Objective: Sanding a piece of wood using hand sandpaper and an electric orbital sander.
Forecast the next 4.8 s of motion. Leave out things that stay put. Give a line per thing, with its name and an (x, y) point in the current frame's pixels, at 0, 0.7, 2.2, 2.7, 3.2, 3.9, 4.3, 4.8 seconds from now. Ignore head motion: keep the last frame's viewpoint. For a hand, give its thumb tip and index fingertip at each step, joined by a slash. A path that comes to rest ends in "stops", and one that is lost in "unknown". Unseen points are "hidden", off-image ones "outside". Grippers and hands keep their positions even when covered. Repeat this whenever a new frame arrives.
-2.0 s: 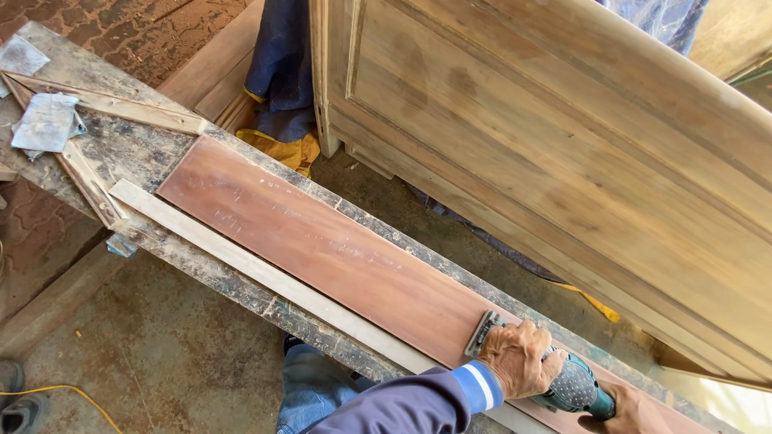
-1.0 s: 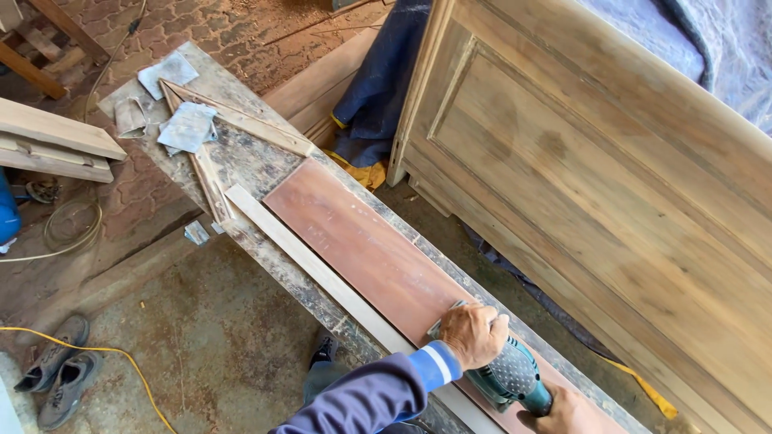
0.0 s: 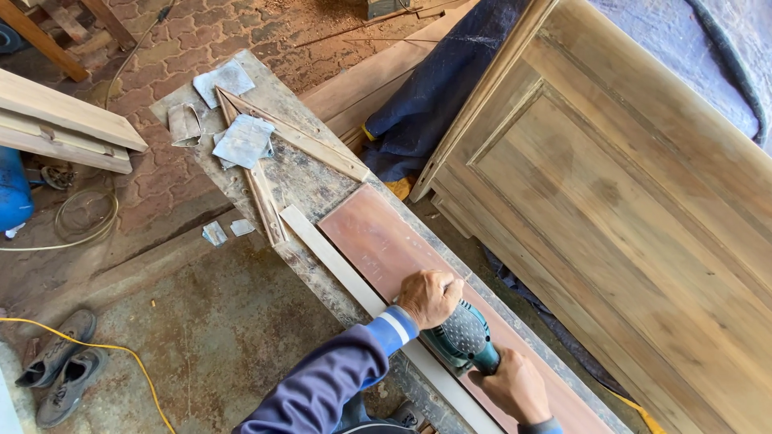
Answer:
teal electric orbital sander: (458, 335) (395, 267) (431, 333) (508, 414) (491, 399) (408, 312) (366, 256) (339, 223)
left hand: (460, 278)/(447, 294) (393, 213)/(385, 229) (426, 275)/(416, 293) (505, 355)/(490, 369) (483, 341)/(469, 360) (404, 255)/(393, 273) (362, 204)/(352, 225) (333, 169)/(329, 187)
right hand: (474, 376)/(480, 361) (409, 306)/(419, 295) (446, 371)/(454, 353) unknown

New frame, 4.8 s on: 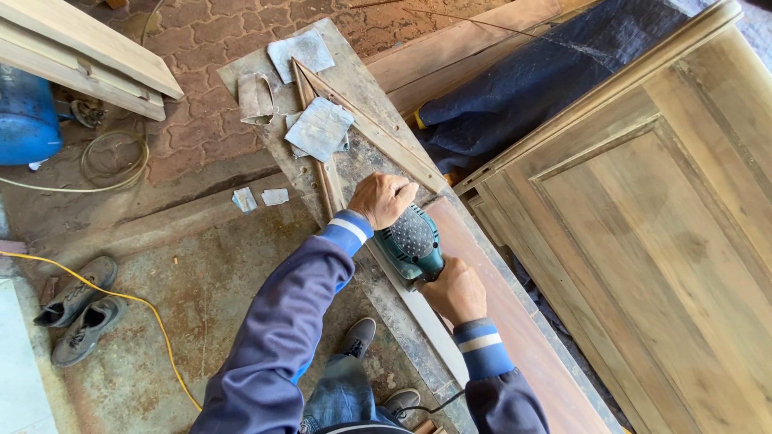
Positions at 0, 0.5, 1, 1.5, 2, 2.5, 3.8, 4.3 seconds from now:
teal electric orbital sander: (409, 239) (461, 327) (535, 411) (553, 422) (509, 390) (460, 319) (515, 324) (528, 342)
left hand: (415, 182)/(402, 197) (466, 266)/(451, 287) (548, 358)/(529, 368) (567, 369)/(549, 378) (517, 333)/(500, 349) (468, 263)/(452, 279) (524, 264)/(506, 278) (537, 285)/(519, 295)
right hand: (419, 282)/(433, 273) (469, 371)/(477, 358) outside/(544, 431) outside outside/(524, 415) (472, 362)/(477, 349) (519, 367)/(527, 346) (533, 383)/(541, 366)

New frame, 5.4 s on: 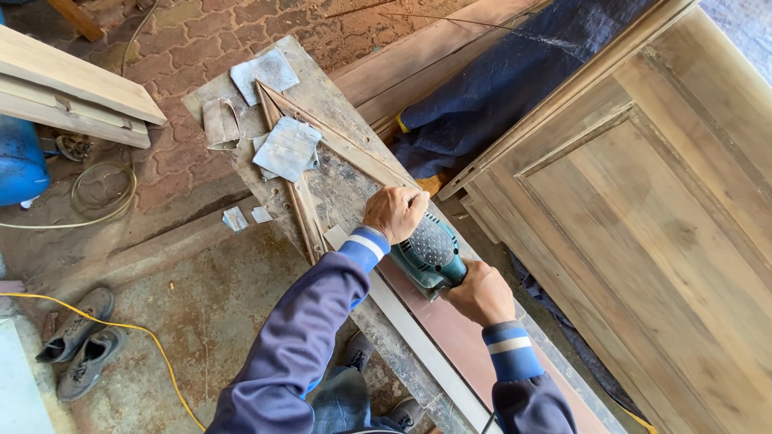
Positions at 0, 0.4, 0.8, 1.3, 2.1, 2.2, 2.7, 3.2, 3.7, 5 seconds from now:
teal electric orbital sander: (429, 248) (435, 254) (476, 297) (507, 324) (452, 236) (450, 233) (437, 231) (501, 316) (587, 421) outside
left hand: (426, 192)/(419, 207) (432, 196)/(423, 216) (477, 240)/(464, 253) (513, 263)/(497, 275) (458, 177)/(448, 189) (455, 172)/(445, 186) (440, 172)/(432, 186) (512, 254)/(496, 264) (603, 364)/(582, 370) outside
right hand: (443, 290)/(451, 275) (450, 296)/(456, 279) (487, 340)/(493, 320) (513, 367)/(521, 354) (463, 278)/(471, 266) (461, 274)/(469, 262) (451, 272)/(459, 256) (509, 357)/(516, 344) outside outside

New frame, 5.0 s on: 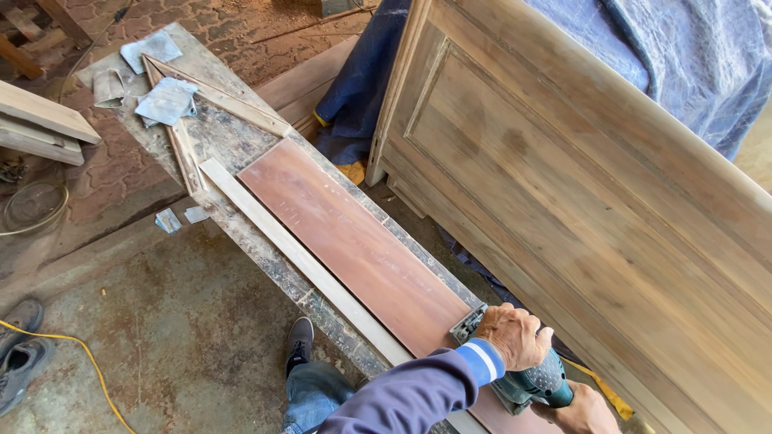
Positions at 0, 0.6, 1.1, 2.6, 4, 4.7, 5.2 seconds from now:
teal electric orbital sander: (531, 375) (494, 337) (451, 297) (345, 209) (319, 186) (422, 283) (418, 269)
left hand: (550, 328)/(530, 333) (505, 290)/(489, 298) (456, 246)/(445, 259) (344, 160)/(339, 173) (315, 136)/(313, 150) (421, 229)/(412, 241) (419, 214)/(410, 229)
right hand: (536, 408)/(547, 399) (501, 370)/(514, 365) (460, 327)/(474, 322) (353, 238)/(369, 233) (325, 215)/(342, 210) (429, 316)/(447, 313) (422, 298)/(439, 297)

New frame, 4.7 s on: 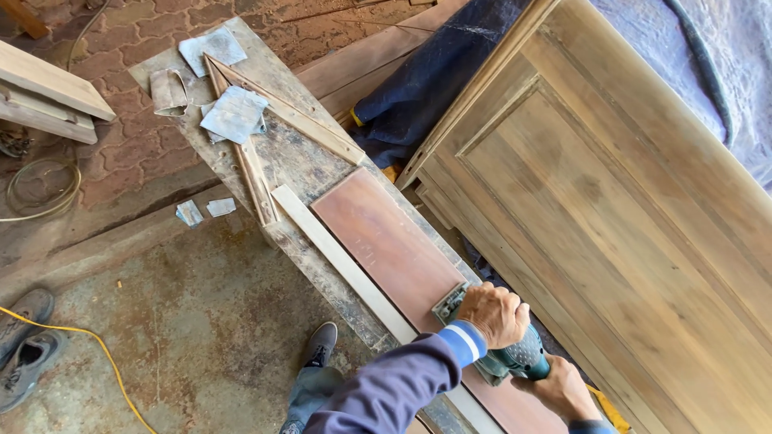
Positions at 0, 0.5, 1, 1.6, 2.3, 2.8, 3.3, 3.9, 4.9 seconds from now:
teal electric orbital sander: (513, 351) (510, 336) (450, 266) (486, 298) (466, 283) (410, 231) (369, 212) (417, 281) (535, 418)
left hand: (525, 302)/(508, 309) (522, 285)/(506, 295) (465, 216)/(452, 226) (505, 249)/(486, 263) (481, 233)/(469, 240) (417, 182)/(408, 193) (372, 163)/(365, 175) (422, 230)/(411, 244) (555, 384)/(534, 385)
right hand: (514, 381)/(528, 377) (508, 364)/(522, 361) (453, 296)/(463, 291) (484, 328)/(496, 328) (465, 312)/(479, 308) (413, 260)/(427, 250) (376, 243)/(388, 233) (418, 309)/(433, 305) (517, 430)/(530, 410)

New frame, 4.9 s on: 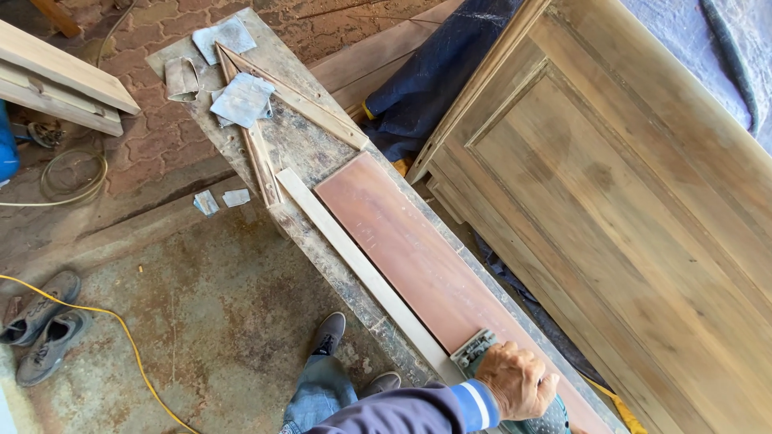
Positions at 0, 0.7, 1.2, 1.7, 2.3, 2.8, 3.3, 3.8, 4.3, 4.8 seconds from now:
teal electric orbital sander: (536, 412) (459, 340) (405, 274) (350, 215) (364, 206) (387, 229) (352, 167) (420, 242) (371, 170) (399, 193)
left hand: (553, 376)/(533, 377) (468, 291)/(453, 303) (409, 226)/(398, 240) (351, 166)/(346, 178) (365, 155)/(358, 172) (388, 175)/(381, 191) (353, 121)/(347, 137) (419, 185)/(408, 202) (375, 120)/(367, 138) (406, 145)/(393, 162)
right hand: (518, 426)/(533, 407) (463, 372)/(477, 359) (411, 304)/(426, 301) (356, 245)/(375, 239) (366, 236)/(383, 230) (394, 260)/(410, 258) (358, 199)/(372, 193) (427, 277)/(439, 269) (374, 200)/(389, 199) (397, 221)/(415, 223)

